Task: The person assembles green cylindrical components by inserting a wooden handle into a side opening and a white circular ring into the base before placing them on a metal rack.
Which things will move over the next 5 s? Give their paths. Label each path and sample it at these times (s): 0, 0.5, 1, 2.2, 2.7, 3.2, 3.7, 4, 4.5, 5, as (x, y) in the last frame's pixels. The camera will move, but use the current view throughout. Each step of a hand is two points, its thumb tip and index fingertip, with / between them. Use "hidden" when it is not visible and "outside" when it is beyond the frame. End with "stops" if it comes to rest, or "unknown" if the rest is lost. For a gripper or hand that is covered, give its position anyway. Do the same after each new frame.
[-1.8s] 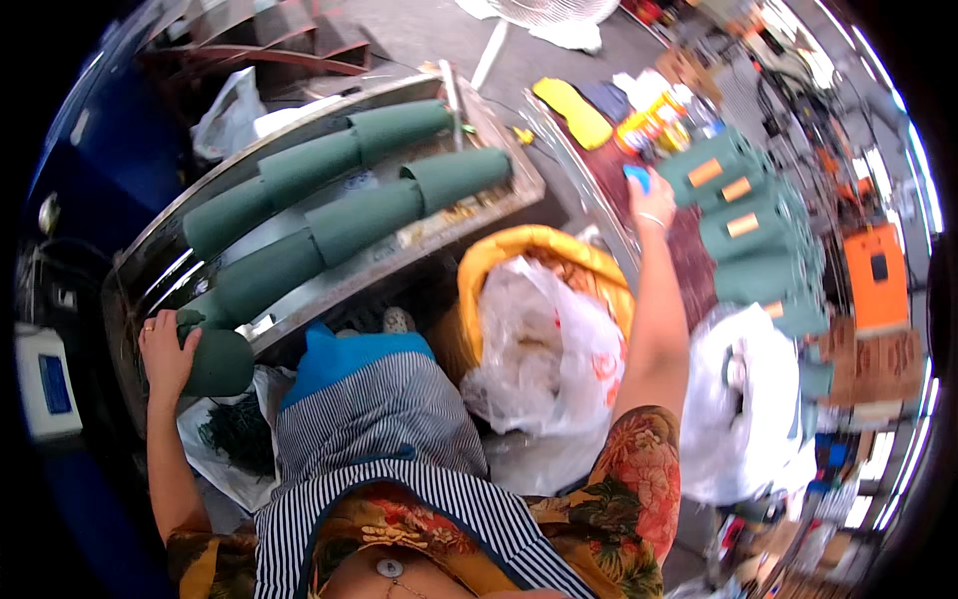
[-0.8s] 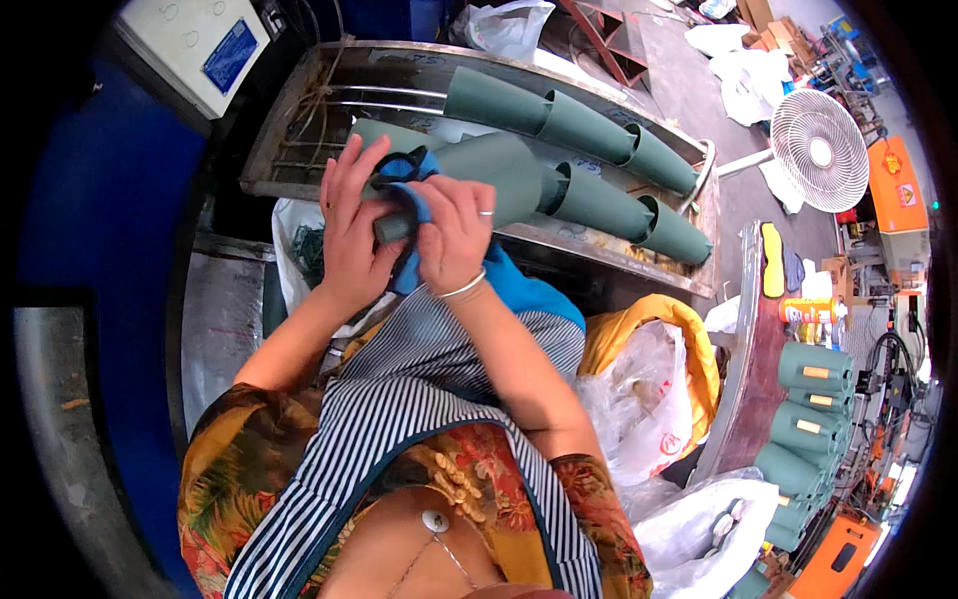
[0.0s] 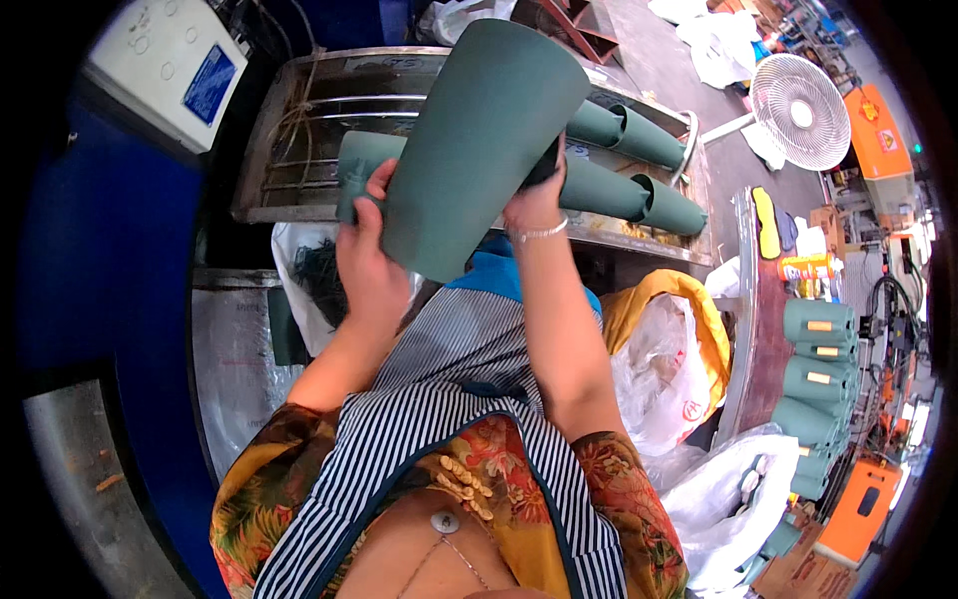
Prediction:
green plastic jug body: (479, 147) (448, 235) (558, 200) (603, 241) (589, 321) (599, 320) (597, 333) (567, 313) (550, 289) (554, 286)
blue cloth: (545, 162) (510, 164) (746, 259) (786, 348) stops
wooden handle: hidden hidden hidden hidden (624, 310) (563, 343) (557, 339) (537, 278) (523, 242) (532, 230)
clear plastic bag of green caps: (649, 489) (649, 489) (649, 489) (649, 489) (649, 489) (649, 489) (649, 489) (607, 494) (576, 485) (623, 503)
left hand: (359, 196)/(388, 182) (330, 206)/(349, 187) (481, 196)/(483, 177) (566, 211)/(552, 203) (548, 306)/(553, 284) (529, 332)/(529, 312) (531, 327)/(540, 310) (517, 283)/(534, 260) (508, 253)/(514, 230) (515, 243)/(521, 218)
right hand: (553, 128)/(511, 114) (515, 168)/(498, 153) (767, 257)/(770, 261) (691, 329)/(696, 326) (630, 327)/(651, 306) (562, 366)/(571, 342) (555, 352)/(575, 342) (625, 467)/(623, 467) (615, 528)/(594, 531) (673, 558)/(669, 546)

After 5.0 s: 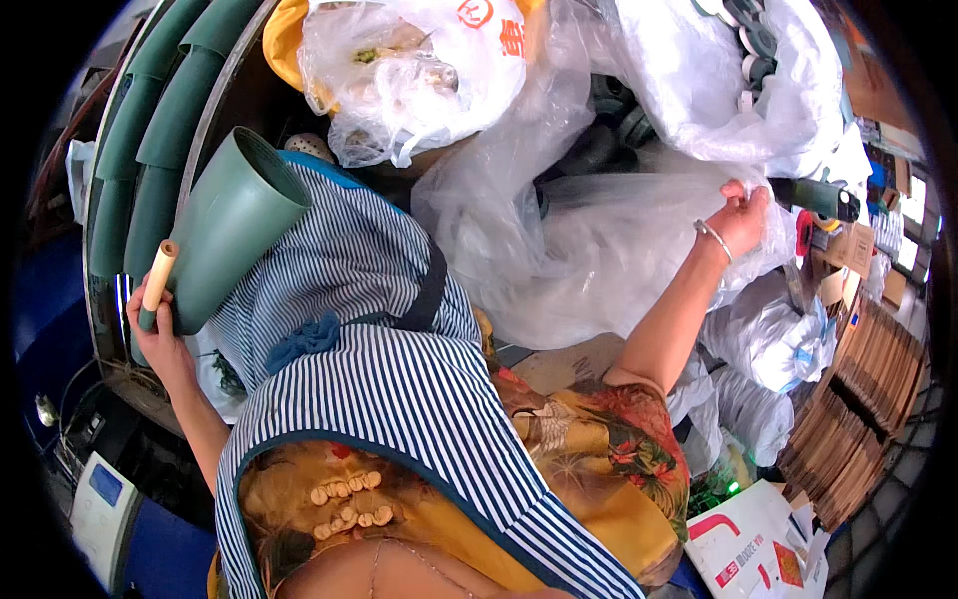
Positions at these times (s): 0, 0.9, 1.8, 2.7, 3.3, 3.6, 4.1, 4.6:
green plastic jug body: (235, 225) (224, 233) (207, 307) (196, 356) (203, 278) (195, 271) (204, 239) (154, 210)
wooden handle: (159, 274) (155, 290) (153, 340) (140, 272) (243, 336) (142, 302) (163, 301) (156, 289)
round green base cap: hidden hidden (294, 210) (205, 317) (251, 176) (202, 182) (172, 169) hidden
clear plastic bag of green caps: (584, 225) (577, 192) stops
left hand: (164, 300)/(149, 286) (159, 311)/(147, 300) (161, 371)/(155, 361) (128, 308)/(144, 294) (191, 366)/(175, 357) (152, 327)/(142, 313) (171, 317)/(175, 293) (160, 280)/(176, 259)
right hand: (754, 195)/(732, 184) (580, 196)/(589, 184) (305, 236)/(298, 183) (275, 400)/(205, 352) (218, 162)/(216, 175) outside (706, 27)/(708, 37) (244, 124)/(217, 128)

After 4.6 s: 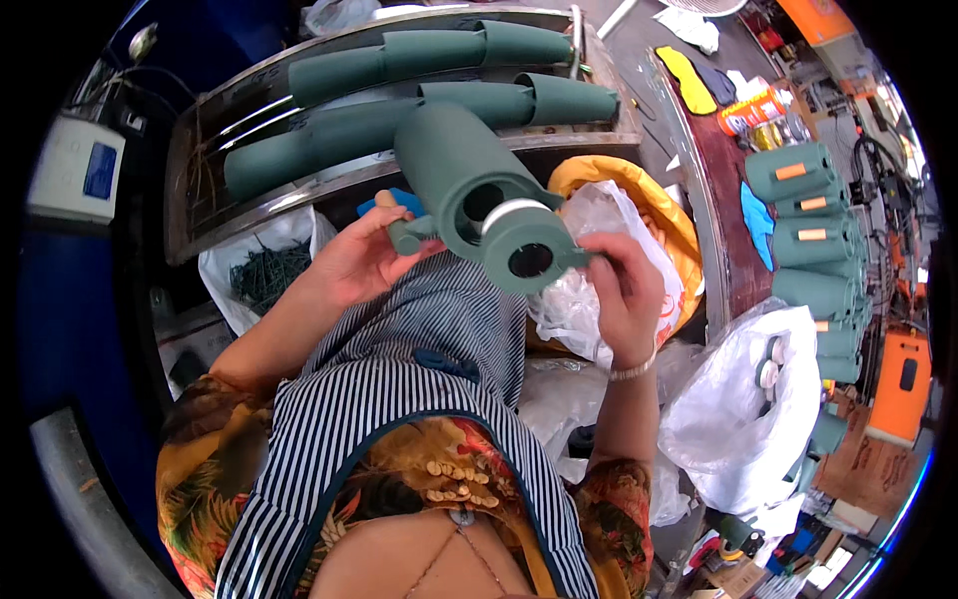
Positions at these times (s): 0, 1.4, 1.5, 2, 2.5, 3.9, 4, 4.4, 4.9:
green plastic jug body: (461, 172) (376, 126) (356, 110) (673, 103) (792, 294) hidden hidden hidden hidden
wooden handle: (385, 201) (338, 196) (332, 203) (613, 156) hidden hidden hidden hidden hidden
green lid with white ring: (527, 247) (475, 159) (518, 162) (748, 213) (837, 299) hidden hidden hidden hidden
left hand: (398, 205)/(422, 214) (373, 201)/(371, 191) (371, 205)/(362, 193) (541, 151)/(566, 131) (412, 196)/(416, 193) (243, 357)/(240, 354) (245, 352)/(243, 350) (255, 323)/(255, 322) (226, 410)/(220, 406)
right hand: (595, 266)/(589, 248) (441, 194)/(494, 161) (460, 170)/(460, 177) (657, 186)/(646, 174) (813, 296)/(799, 305) (672, 171)/(686, 161) (657, 170)/(667, 153) (617, 192)/(628, 167) (418, 171)/(406, 156)

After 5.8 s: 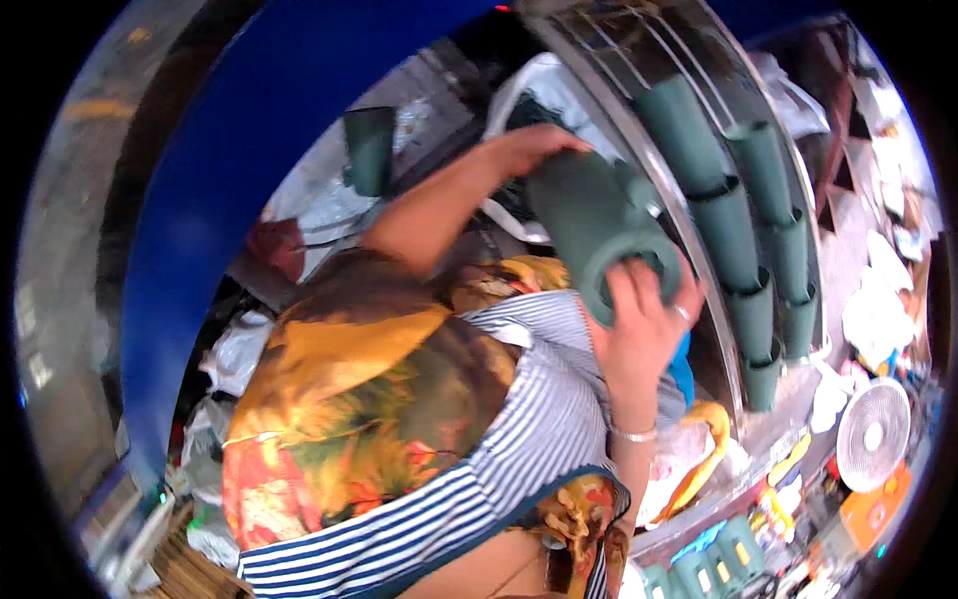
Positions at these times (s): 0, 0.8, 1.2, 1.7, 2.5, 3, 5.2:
blue cloth: (704, 539) (704, 539) (704, 539) (704, 539) (704, 539) (704, 539) (786, 463)
green plastic jug body: (602, 228) (606, 195) (659, 142) (681, 47) (716, 78) stops
green plastic jug body: (760, 382) (760, 382) (760, 382) (760, 382) (738, 371) (752, 332) hidden
left hand: (586, 149)/(591, 166) (534, 89)/(564, 100) (664, 39)/(666, 47) (668, 9)/(667, 6) (717, 75)/(731, 71) (713, 249)/(750, 271) unknown
right hand: (594, 306)/(612, 266) (699, 297)/(715, 269) (754, 321)/(767, 302) (709, 396)/(710, 387) (753, 393)/(748, 409) (767, 370)/(764, 377) (777, 455)/(789, 469)

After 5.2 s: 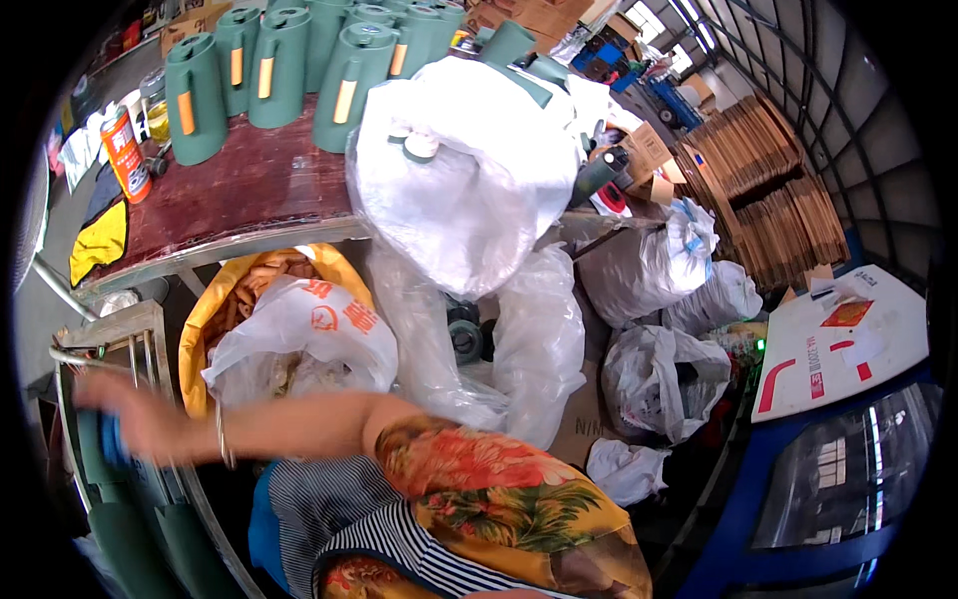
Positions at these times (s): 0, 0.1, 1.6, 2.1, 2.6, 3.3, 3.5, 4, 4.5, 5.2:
blue cloth: (112, 442) hidden hidden hidden (262, 580) (189, 174) stops
green plastic jug body: hidden (138, 538) outside outside outside (237, 591) (247, 573) (264, 596) (273, 560) (315, 577)
wooden handle: hidden hidden hidden hidden hidden hidden hidden hidden (227, 554) outside

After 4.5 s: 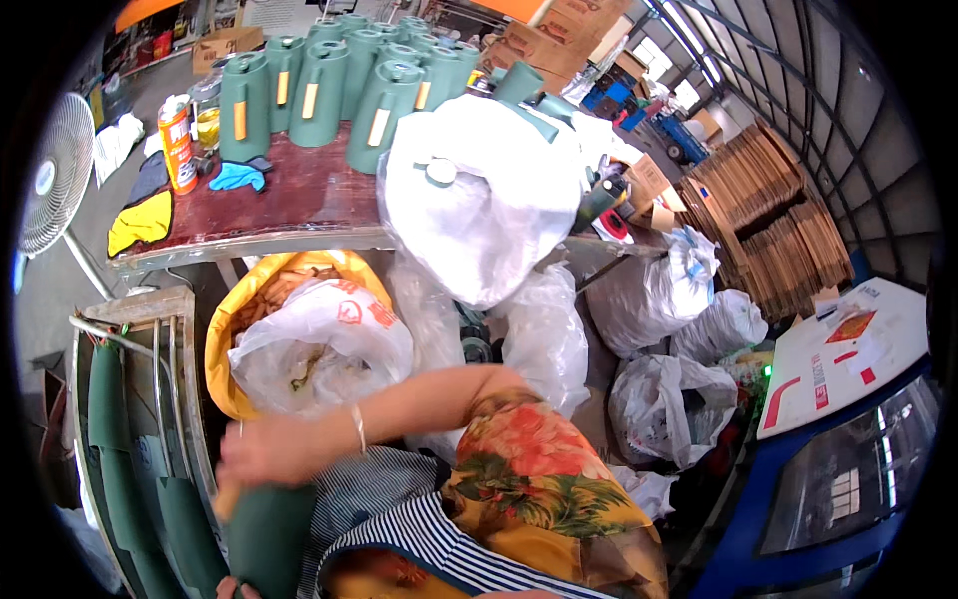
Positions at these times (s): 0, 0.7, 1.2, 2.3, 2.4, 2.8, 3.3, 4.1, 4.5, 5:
green plastic jug body: (269, 536) (311, 561) (316, 541) (291, 584) (297, 567) (318, 583) outside outside (308, 579) outside
wooden handle: (228, 497) outside outside outside outside outside outside outside outside outside
round green base cap: hidden hidden hidden (492, 361) (493, 365) (311, 477) (319, 554) (375, 545) (307, 468) (312, 502)
left hand: (234, 580)/(223, 576) outside outside outside outside outside outside outside outside outside
right hand: (256, 484)/(236, 478) (320, 592)/(304, 590) outside/(319, 596) (496, 365)/(500, 346) (500, 366)/(498, 344) (322, 478)/(296, 448) (378, 566)/(301, 534) (468, 560)/(384, 544) (352, 478)/(298, 457) (305, 481)/(275, 499)

